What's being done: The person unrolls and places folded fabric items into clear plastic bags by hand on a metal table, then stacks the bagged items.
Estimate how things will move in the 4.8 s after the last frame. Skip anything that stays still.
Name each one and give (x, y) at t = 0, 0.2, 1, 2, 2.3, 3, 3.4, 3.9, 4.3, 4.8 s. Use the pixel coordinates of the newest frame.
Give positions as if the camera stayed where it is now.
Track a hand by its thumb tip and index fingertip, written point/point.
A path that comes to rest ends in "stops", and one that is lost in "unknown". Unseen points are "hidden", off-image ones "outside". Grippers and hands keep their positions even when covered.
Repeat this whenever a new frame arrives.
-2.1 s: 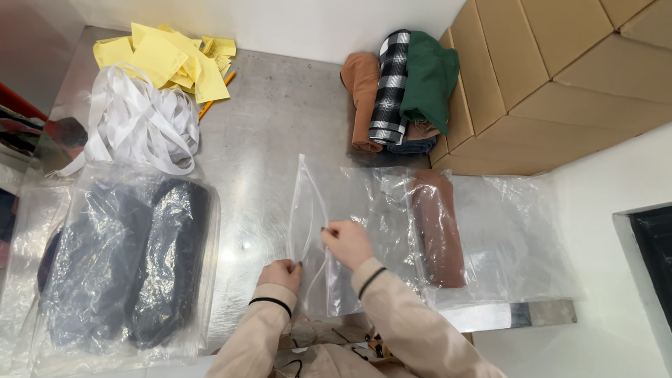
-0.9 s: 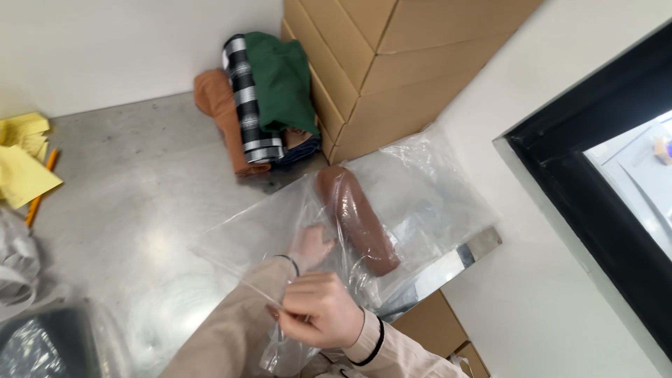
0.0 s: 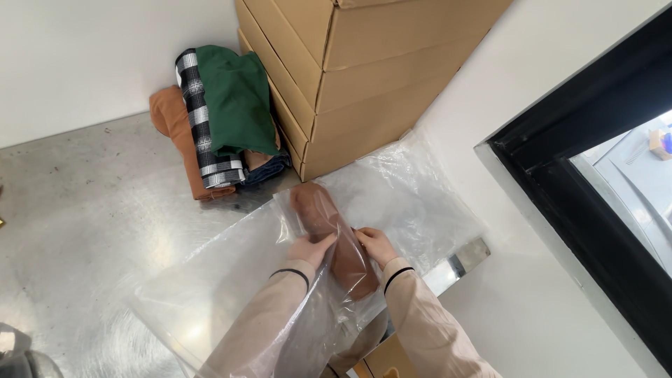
rolled brown fabric: (334, 239) (331, 240) (316, 259) (154, 346) (186, 325) (143, 165) (160, 157) stops
clear plastic zip bag: (268, 289) (265, 291) (256, 309) (360, 272) (374, 255) (370, 252) (367, 251) (361, 251) (363, 253) (369, 228)
left hand: (345, 235)/(321, 240) (350, 234)/(319, 242) (331, 246)/(313, 250) (141, 332)/(138, 338) (185, 312)/(171, 321) (150, 158)/(119, 168) (173, 178)/(145, 174) (286, 245)/(275, 261) (294, 258)/(283, 259) (302, 244)/(288, 245)
right hand: (352, 232)/(351, 235) (351, 235)/(350, 236) (357, 229)/(361, 235) (456, 187)/(462, 191) (467, 173)/(470, 178) (368, 213)/(382, 189) (359, 222)/(366, 201) (437, 176)/(451, 164) (434, 186)/(439, 184) (445, 161)/(458, 140)

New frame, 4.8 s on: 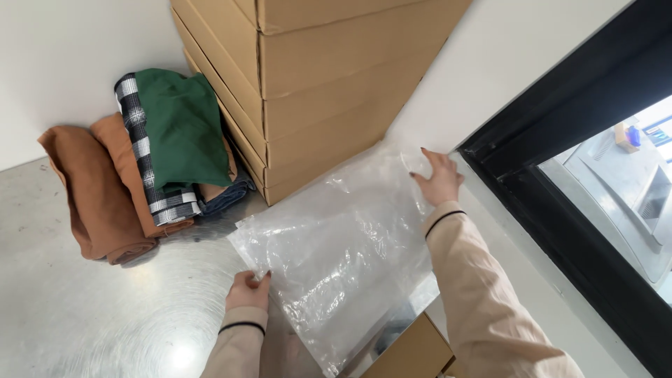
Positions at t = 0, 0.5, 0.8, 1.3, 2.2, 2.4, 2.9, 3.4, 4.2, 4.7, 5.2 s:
clear plastic zip bag: hidden hidden hidden hidden outside outside outside outside (202, 345) (194, 353) (177, 372)
left hand: (267, 275)/(254, 276) (279, 276)/(248, 253) (290, 276)/(274, 249) (289, 272)/(273, 247) outside outside outside outside outside outside (212, 331)/(212, 341)
right hand: (412, 174)/(423, 151) (370, 202)/(384, 181) (361, 202)/(373, 183) (358, 245)/(371, 221) outside outside outside outside (208, 330)/(218, 343) (238, 317)/(232, 309) (227, 347)/(224, 347)

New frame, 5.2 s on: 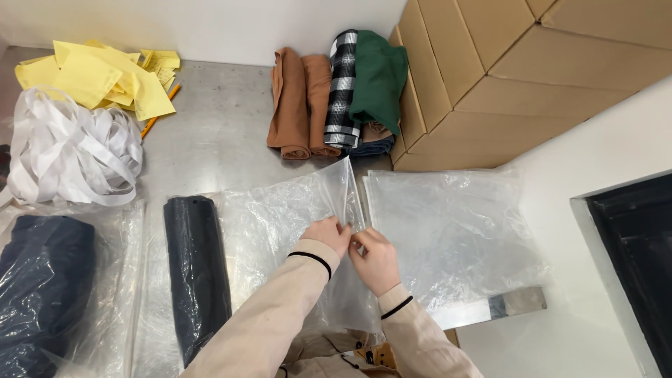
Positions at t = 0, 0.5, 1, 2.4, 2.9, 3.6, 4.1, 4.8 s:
rolled black fabric: (197, 278) (197, 278) (197, 278) (195, 277) (243, 262) (292, 244) (398, 224) (320, 96)
clear plastic zip bag: (275, 257) (275, 255) (270, 275) (273, 282) (255, 270) (251, 260) (251, 247) (248, 236)
left hand: (352, 226)/(340, 236) (336, 227)/(330, 233) (368, 261)/(353, 271) (173, 243)/(178, 246) (136, 244)/(142, 251) (223, 254)/(197, 235) (221, 252)/(196, 229) (226, 247)/(200, 223)
right hand: (350, 245)/(350, 244) (348, 232)/(331, 232) (244, 260)/(235, 244) (156, 243)/(188, 230) (239, 234)/(262, 227) (290, 219)/(317, 213) (403, 217)/(429, 206) (302, 69)/(321, 44)

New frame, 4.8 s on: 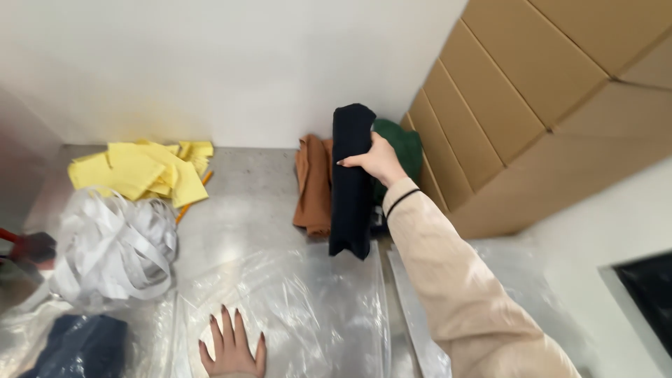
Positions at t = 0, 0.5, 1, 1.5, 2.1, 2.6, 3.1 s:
rolled black fabric: (352, 181) (332, 171) stops
clear plastic zip bag: (284, 320) (284, 320) (284, 320) (285, 333) (300, 343) (322, 357) outside
left hand: (261, 335)/(236, 309) (262, 332)/(236, 305) (261, 331)/(237, 306) outside outside outside outside
right hand: (340, 164)/(355, 140) (312, 166)/(327, 137) (360, 324)/(380, 308) (376, 352)/(386, 347) (412, 348)/(416, 363) (435, 346)/(449, 367) outside

